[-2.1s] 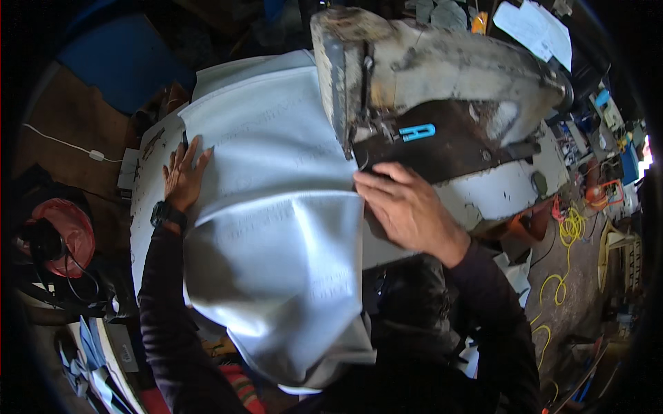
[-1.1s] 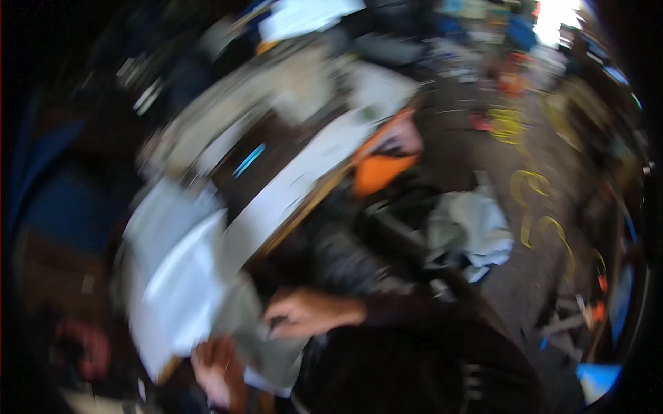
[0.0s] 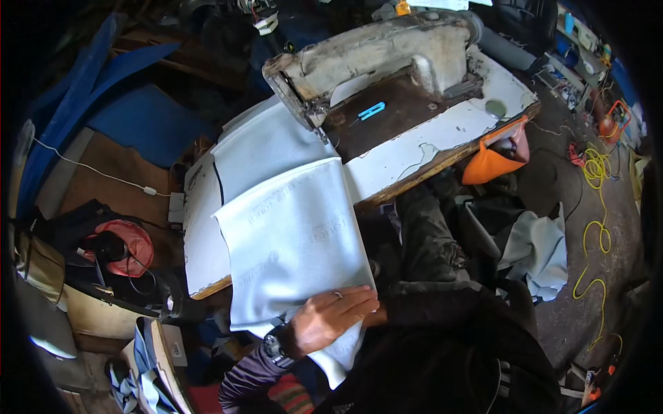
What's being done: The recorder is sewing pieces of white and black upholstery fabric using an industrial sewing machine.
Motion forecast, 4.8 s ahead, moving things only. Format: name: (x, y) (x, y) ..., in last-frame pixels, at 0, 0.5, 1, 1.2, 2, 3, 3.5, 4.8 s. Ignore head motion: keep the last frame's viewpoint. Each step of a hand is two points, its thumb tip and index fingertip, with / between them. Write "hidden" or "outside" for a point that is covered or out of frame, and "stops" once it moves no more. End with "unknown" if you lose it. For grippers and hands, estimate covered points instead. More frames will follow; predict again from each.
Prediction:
white seamed upholstery panel: (290, 217) (295, 223) (295, 217) (291, 212) (277, 187) (278, 179) (279, 182) (285, 190)
left hand: (355, 316)/(372, 302) (367, 329)/(382, 309) (369, 330)/(372, 326) (367, 324)/(375, 323) (322, 184)/(336, 170) (315, 179)/(329, 163) (309, 170)/(323, 156) (321, 161)/(322, 149)
right hand: (333, 289)/(327, 294) (331, 303)/(327, 301) (388, 224)/(374, 205) (364, 215)/(348, 197) (354, 227)/(340, 213) (343, 227)/(332, 208) (336, 220)/(321, 198) (366, 180)/(356, 173)

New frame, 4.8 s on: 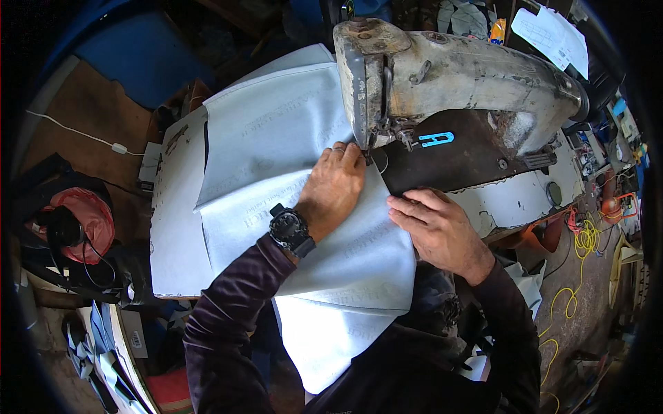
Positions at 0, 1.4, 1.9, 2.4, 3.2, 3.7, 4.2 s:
white seamed upholstery panel: (295, 202) (309, 240) (300, 244) (294, 248) (321, 275) (319, 285) (303, 241)
left hand: (351, 176)/(356, 160) (315, 175)/(330, 158) (329, 367)/(338, 356) (307, 368)/(323, 369) outside/(389, 405) outside (309, 332)/(321, 310)
right hand: (407, 227)/(397, 215) (414, 301)/(409, 296) (343, 350)/(349, 316) (341, 378)/(352, 364) (346, 344)/(328, 330) (406, 264)/(401, 256) (402, 280)/(397, 271)

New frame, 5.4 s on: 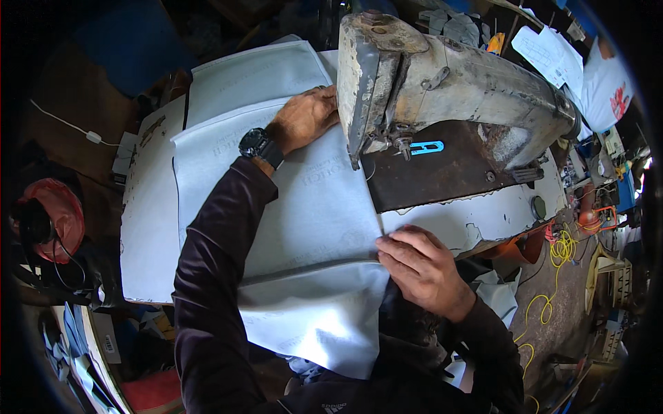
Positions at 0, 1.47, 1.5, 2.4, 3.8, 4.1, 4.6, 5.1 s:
white seamed upholstery panel: (290, 202) (289, 177) (290, 176) (269, 219) (263, 199) (263, 191) (257, 174) (267, 190)
left hand: (341, 118)/(344, 102) (345, 87)/(341, 80) (345, 86)/(341, 79) (353, 309)/(367, 290) (317, 207)/(353, 198) (317, 197)/(350, 189) (313, 178)/(344, 175) (321, 186)/(346, 168)
right hand: (393, 271)/(385, 256) (386, 233)/(372, 209) (385, 231)/(372, 208) (330, 336)/(330, 329) (345, 289)/(345, 260) (336, 283)/(339, 250) (316, 261)/(319, 229) (353, 259)/(348, 229)

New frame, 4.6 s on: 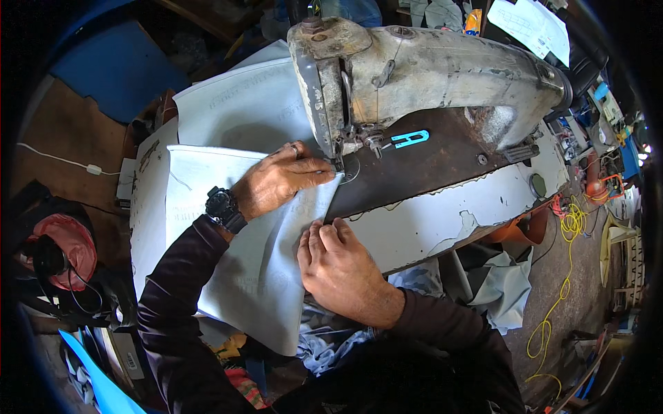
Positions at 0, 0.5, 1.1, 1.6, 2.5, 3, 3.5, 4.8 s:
white seamed upholstery panel: (249, 186) (259, 202) (265, 203) (265, 197) (268, 194) (270, 216) (263, 214) (250, 170)
left hand: (302, 183)/(331, 176) (310, 190)/(332, 170) (314, 191)/(334, 173) (317, 190)/(334, 170) (306, 154)/(322, 143) (327, 264)/(336, 241) (326, 298)/(342, 269) (311, 246)/(330, 213)
right hand: (312, 264)/(311, 232) (347, 258)/(339, 230) (374, 256)/(363, 233) (395, 243)/(378, 227) (365, 221)/(353, 203) (370, 263)/(362, 255) (381, 290)/(377, 286) (374, 233)/(366, 224)

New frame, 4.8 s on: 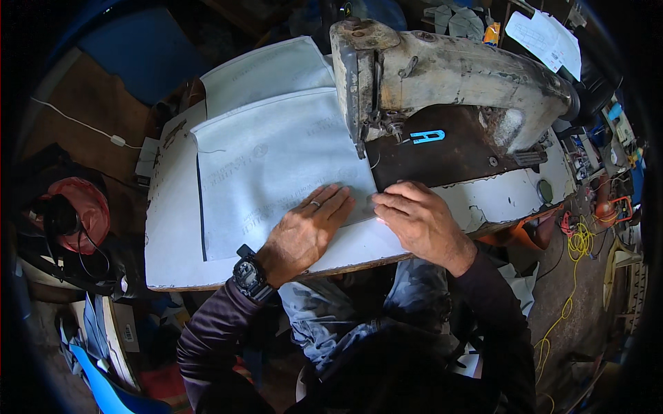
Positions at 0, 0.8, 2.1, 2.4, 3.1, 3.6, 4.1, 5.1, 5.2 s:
white seamed upholstery panel: (278, 150) (271, 135) (258, 127) (255, 128) (260, 179) (264, 183) (269, 191) (269, 203) (269, 204)
blue thread snips: (427, 137) (427, 137) (427, 137) (427, 137) (427, 137) (408, 186) (378, 253) hidden hidden
left hand: (328, 228)/(348, 198) (318, 179)/(338, 153) (312, 157)/(320, 149) (313, 164)/(316, 158) (314, 277)/(329, 263) (324, 298)/(335, 275) (314, 305)/(331, 275) (317, 331)/(327, 312) (318, 332)/(328, 313)
right hand: (388, 219)/(382, 210) (381, 194)/(375, 182) (576, 108)/(575, 96) (569, 88)/(565, 83) (568, 79)/(565, 76) (426, 139)/(414, 126) (373, 259)/(390, 247) (389, 263)/(408, 255) (383, 275)/(403, 266)

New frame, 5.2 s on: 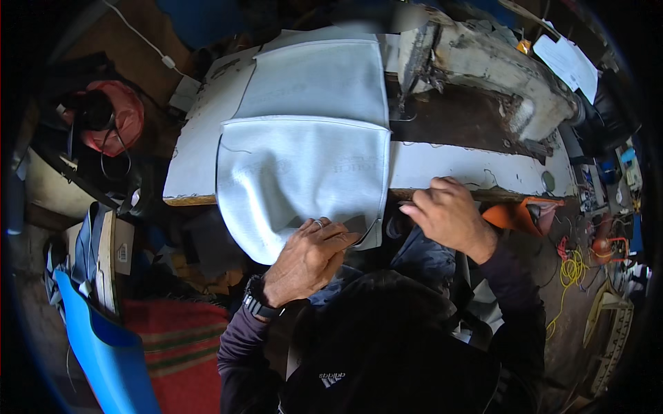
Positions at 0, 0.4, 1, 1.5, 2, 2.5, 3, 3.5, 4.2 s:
black upholstery piece with white backing: hidden hidden (82, 261) (89, 244) (84, 251) (54, 261) (311, 248) (414, 271) (368, 270)
left hand: (339, 254)/(353, 234) (347, 258)/(362, 244) (153, 246)/(151, 240) (101, 222)/(99, 215) (60, 234)/(60, 232) unknown
right hand: (407, 210)/(425, 205) (391, 218)/(406, 215) (433, 144)/(436, 133) (405, 155)/(409, 145) (405, 155)/(409, 144) (385, 157)/(385, 141) (362, 271)/(362, 243) (480, 293)/(481, 284) (410, 241)/(410, 237)

